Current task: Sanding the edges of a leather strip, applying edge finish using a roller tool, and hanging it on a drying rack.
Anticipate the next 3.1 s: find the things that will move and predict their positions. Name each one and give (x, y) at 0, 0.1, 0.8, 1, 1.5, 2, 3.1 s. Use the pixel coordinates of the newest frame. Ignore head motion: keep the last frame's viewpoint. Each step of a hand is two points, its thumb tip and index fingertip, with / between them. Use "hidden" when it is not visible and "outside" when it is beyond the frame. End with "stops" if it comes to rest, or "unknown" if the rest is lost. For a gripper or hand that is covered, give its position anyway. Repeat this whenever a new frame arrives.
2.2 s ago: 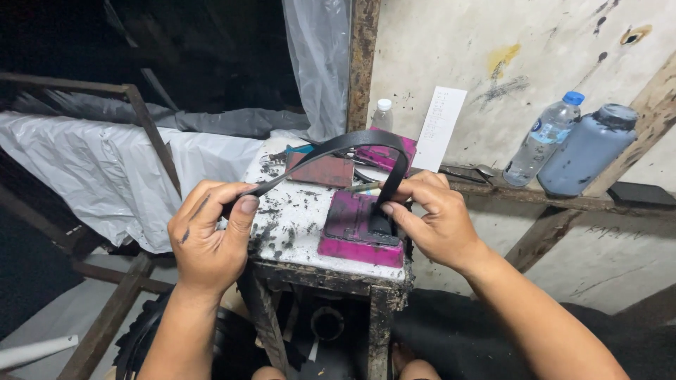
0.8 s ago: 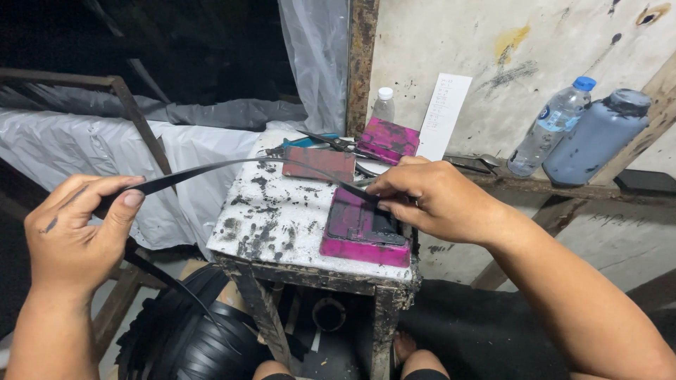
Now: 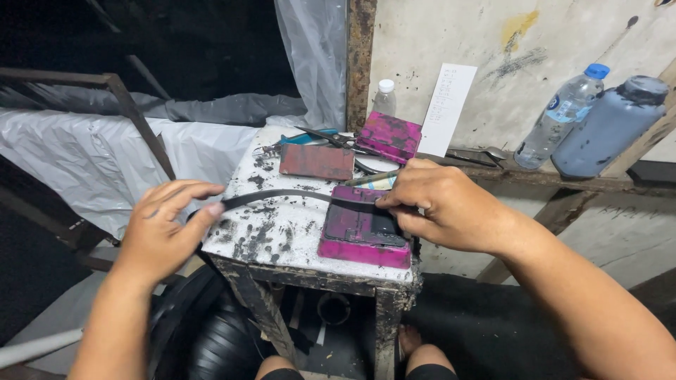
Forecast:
black leather strip: (277, 193) (288, 193) (239, 206) (242, 205) (243, 205) (248, 206) (429, 216)
left hand: (218, 209)/(221, 194) (266, 209)/(272, 190) (359, 210)/(361, 204) stops
right hand: (390, 213)/(377, 207) (391, 213)/(378, 205) (394, 214)/(384, 209) (396, 214)/(386, 210) (401, 218)/(397, 211) (427, 217)/(425, 213) (537, 230)/(534, 232)

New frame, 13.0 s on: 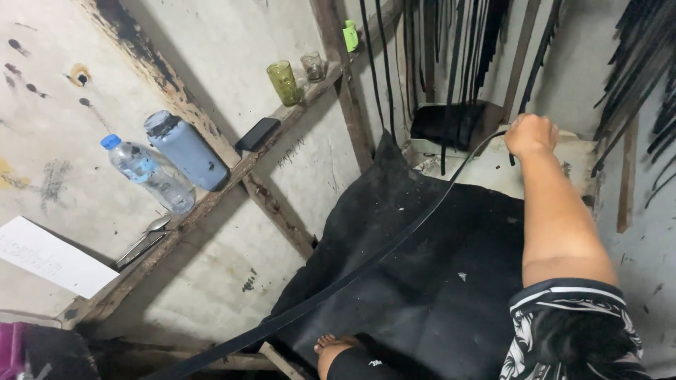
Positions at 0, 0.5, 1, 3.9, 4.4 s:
black leather strip: (354, 274) (376, 297) (313, 309) hidden hidden
right hand: (513, 124)/(517, 128) (510, 191)/(506, 194) (506, 221)/(502, 222) outside unknown

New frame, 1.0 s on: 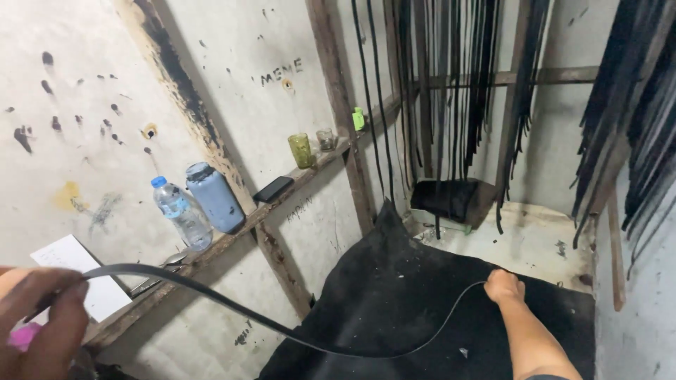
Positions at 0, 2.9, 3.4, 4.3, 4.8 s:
black leather strip: (306, 342) hidden hidden (438, 59) (524, 20)
right hand: (492, 282)/(489, 284) outside outside outside outside

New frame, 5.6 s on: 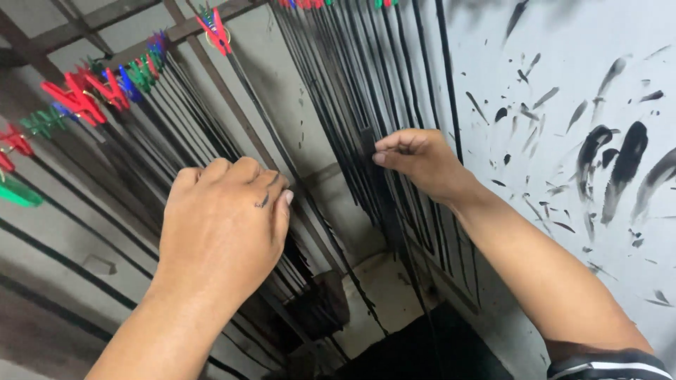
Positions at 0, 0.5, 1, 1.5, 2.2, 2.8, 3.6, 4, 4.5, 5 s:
black leather strip: (399, 243) (398, 174) (406, 140) (404, 128) (405, 115) (413, 113) (405, 117) (404, 121) (412, 127) (409, 134)
left hand: (285, 194)/(277, 200) (346, 84)/(335, 42) (373, 8)/outside outside outside outside outside outside outside outside
right hand: (377, 157)/(373, 151) (387, 105)/(386, 98) (390, 78)/(390, 71) (388, 69)/(387, 63) (379, 42)/(382, 28) (378, 31)/(384, 12) (370, 22)/(372, 0) (372, 23)/(368, 8) (395, 33)/(377, 44) (407, 68)/(386, 88)

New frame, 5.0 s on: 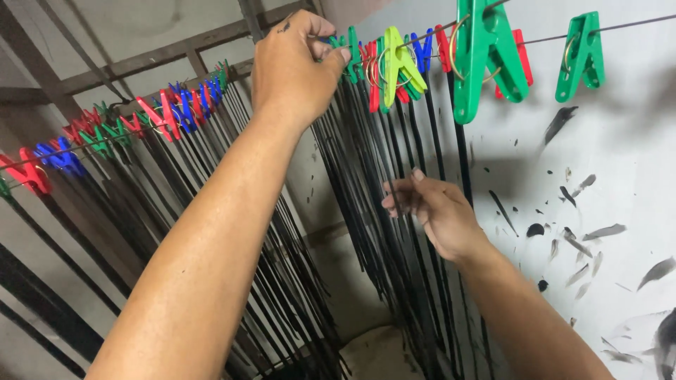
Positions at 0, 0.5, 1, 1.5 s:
black leather strip: (414, 259) (407, 264) (413, 283) (409, 301)
left hand: (341, 50)/(333, 37) (329, 60)/(321, 34) (308, 168)/(310, 124) outside
right hand: (417, 174)/(389, 193) (416, 195)/(388, 212) (421, 217)/(395, 227) (430, 233)/(405, 243)

